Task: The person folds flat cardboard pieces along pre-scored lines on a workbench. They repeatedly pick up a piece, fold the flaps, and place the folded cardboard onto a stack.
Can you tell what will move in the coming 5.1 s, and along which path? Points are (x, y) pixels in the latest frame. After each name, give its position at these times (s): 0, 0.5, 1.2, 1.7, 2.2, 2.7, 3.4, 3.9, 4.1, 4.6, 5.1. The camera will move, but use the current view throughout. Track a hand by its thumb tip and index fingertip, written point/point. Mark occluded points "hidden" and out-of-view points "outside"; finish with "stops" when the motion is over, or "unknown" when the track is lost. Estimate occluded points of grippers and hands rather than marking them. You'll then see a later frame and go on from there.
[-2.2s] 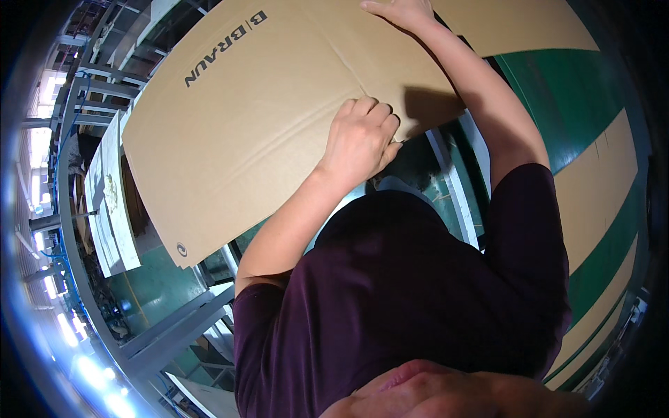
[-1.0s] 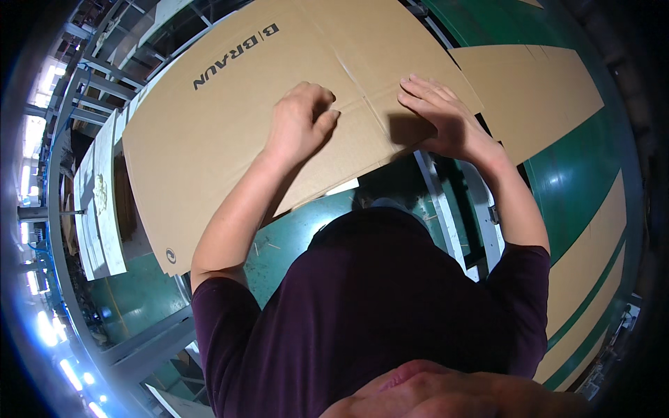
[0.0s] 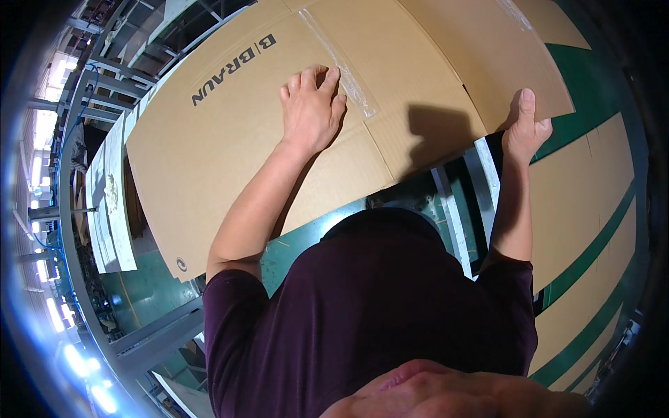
brown B. Braun cardboard blank: (324, 120) (328, 112) (331, 107) (295, 119) (293, 125) (272, 123) (272, 123) (272, 123) (272, 123) (272, 123) hidden
brown B. Braun cardboard blank: (591, 277) (591, 277) (591, 277) (591, 277) (591, 277) (519, 30) outside outside outside outside (274, 176)
left hand: (341, 96)/(336, 69) (362, 107)/(366, 84) outside (365, 191)/(354, 169) (384, 183)/(381, 156) (371, 200)/(369, 179) (369, 200)/(370, 178) (368, 192)/(374, 183) (372, 187)/(378, 176) (389, 182)/(386, 159) (394, 168)/(385, 146)
right hand: (524, 91)/(524, 81) (522, 96)/(519, 91) (510, 103)/(509, 96) (419, 145)/(407, 133) (431, 151)/(411, 138) (495, 89)/(498, 78) outside (439, 37)/(445, 43) (435, 11)/(435, 10) outside (303, 207)/(284, 217)

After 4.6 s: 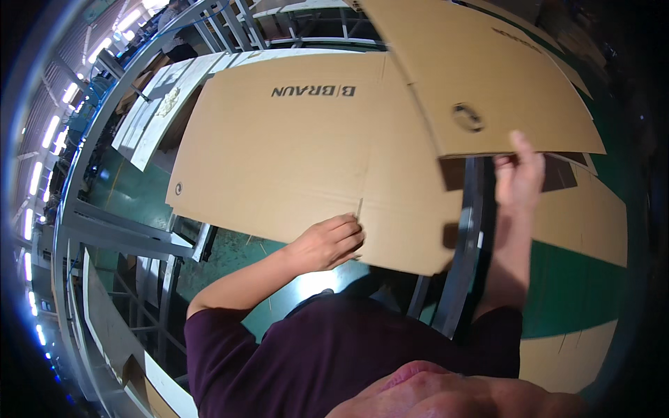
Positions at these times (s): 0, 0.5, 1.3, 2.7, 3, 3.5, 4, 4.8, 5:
brown B. Braun cardboard blank: (497, 84) (314, 170) (323, 161) (338, 173) (334, 175) (347, 173) (343, 151) stops
brown B. Braun cardboard blank: hidden hidden hidden (553, 191) (553, 191) (553, 191) (553, 191) (566, 167) (558, 207)
left hand: (357, 253)/(366, 235) (370, 247)/(374, 227) (364, 259)/(362, 255) (360, 271)/(357, 263) (363, 271)/(356, 262) (355, 260)/(364, 240) (326, 245)/(342, 227) (322, 253)/(329, 231) (327, 249)/(337, 227)
right hand: (512, 131)/(512, 126) (285, 225)/(270, 223) (388, 239)/(369, 241) (389, 263)/(379, 245) (392, 266)/(377, 244) (446, 229)/(470, 216) (495, 224)/(506, 219) (551, 186)/(553, 180) (637, 230)/(643, 242)

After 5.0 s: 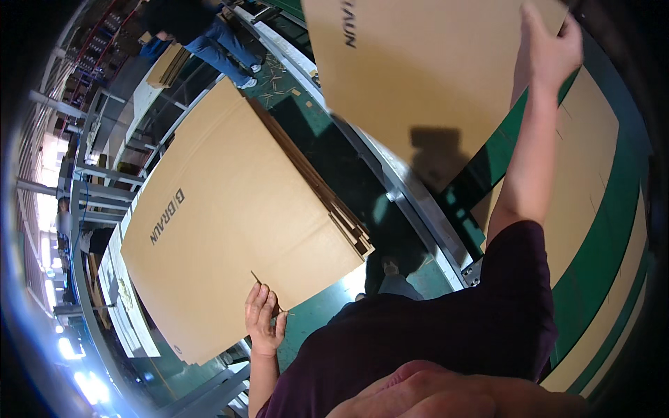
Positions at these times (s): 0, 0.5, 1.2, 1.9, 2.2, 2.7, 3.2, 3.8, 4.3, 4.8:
brown B. Braun cardboard blank: (429, 73) (398, 106) (260, 184) (230, 261) (241, 247) (254, 249) (236, 263) (236, 250) stops
left hand: (285, 310)/(273, 292) (290, 311)/(277, 293) (294, 298)/(283, 283) (334, 350)/(333, 332) (266, 305)/(248, 286) (243, 239)/(248, 226) (313, 310)/(300, 301) (316, 311)/(299, 300) (317, 302)/(308, 294) (316, 301)/(307, 293)
right hand: (530, 5)/(550, 8) (453, 127)/(448, 122) (285, 239)/(291, 214) (269, 340)/(266, 346) (437, 226)/(423, 230) (432, 204)/(443, 175) (323, 288)/(302, 285) (339, 289)/(310, 288) (299, 246)/(252, 211) (293, 250)/(268, 228)

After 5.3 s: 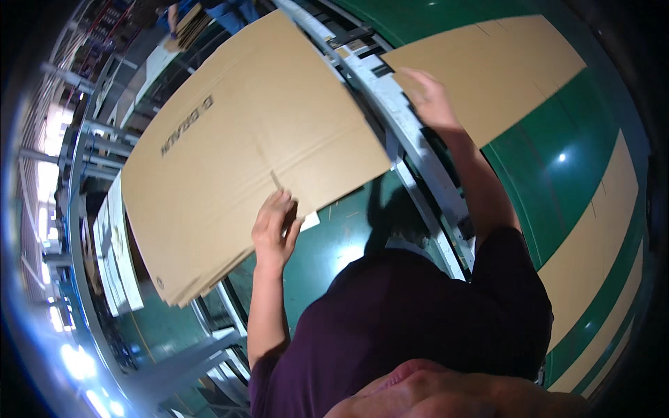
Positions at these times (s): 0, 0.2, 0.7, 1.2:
brown B. Braun cardboard blank: (491, 73) (471, 59) (455, 5) (386, 47)
left hand: (300, 218)/(291, 202) (298, 232)/(289, 213) (298, 236)/(284, 220) (299, 237)/(287, 218)
right hand: (410, 91)/(404, 71) (459, 126)/(461, 113) (461, 25)/(474, 14) (423, 97)/(436, 105)

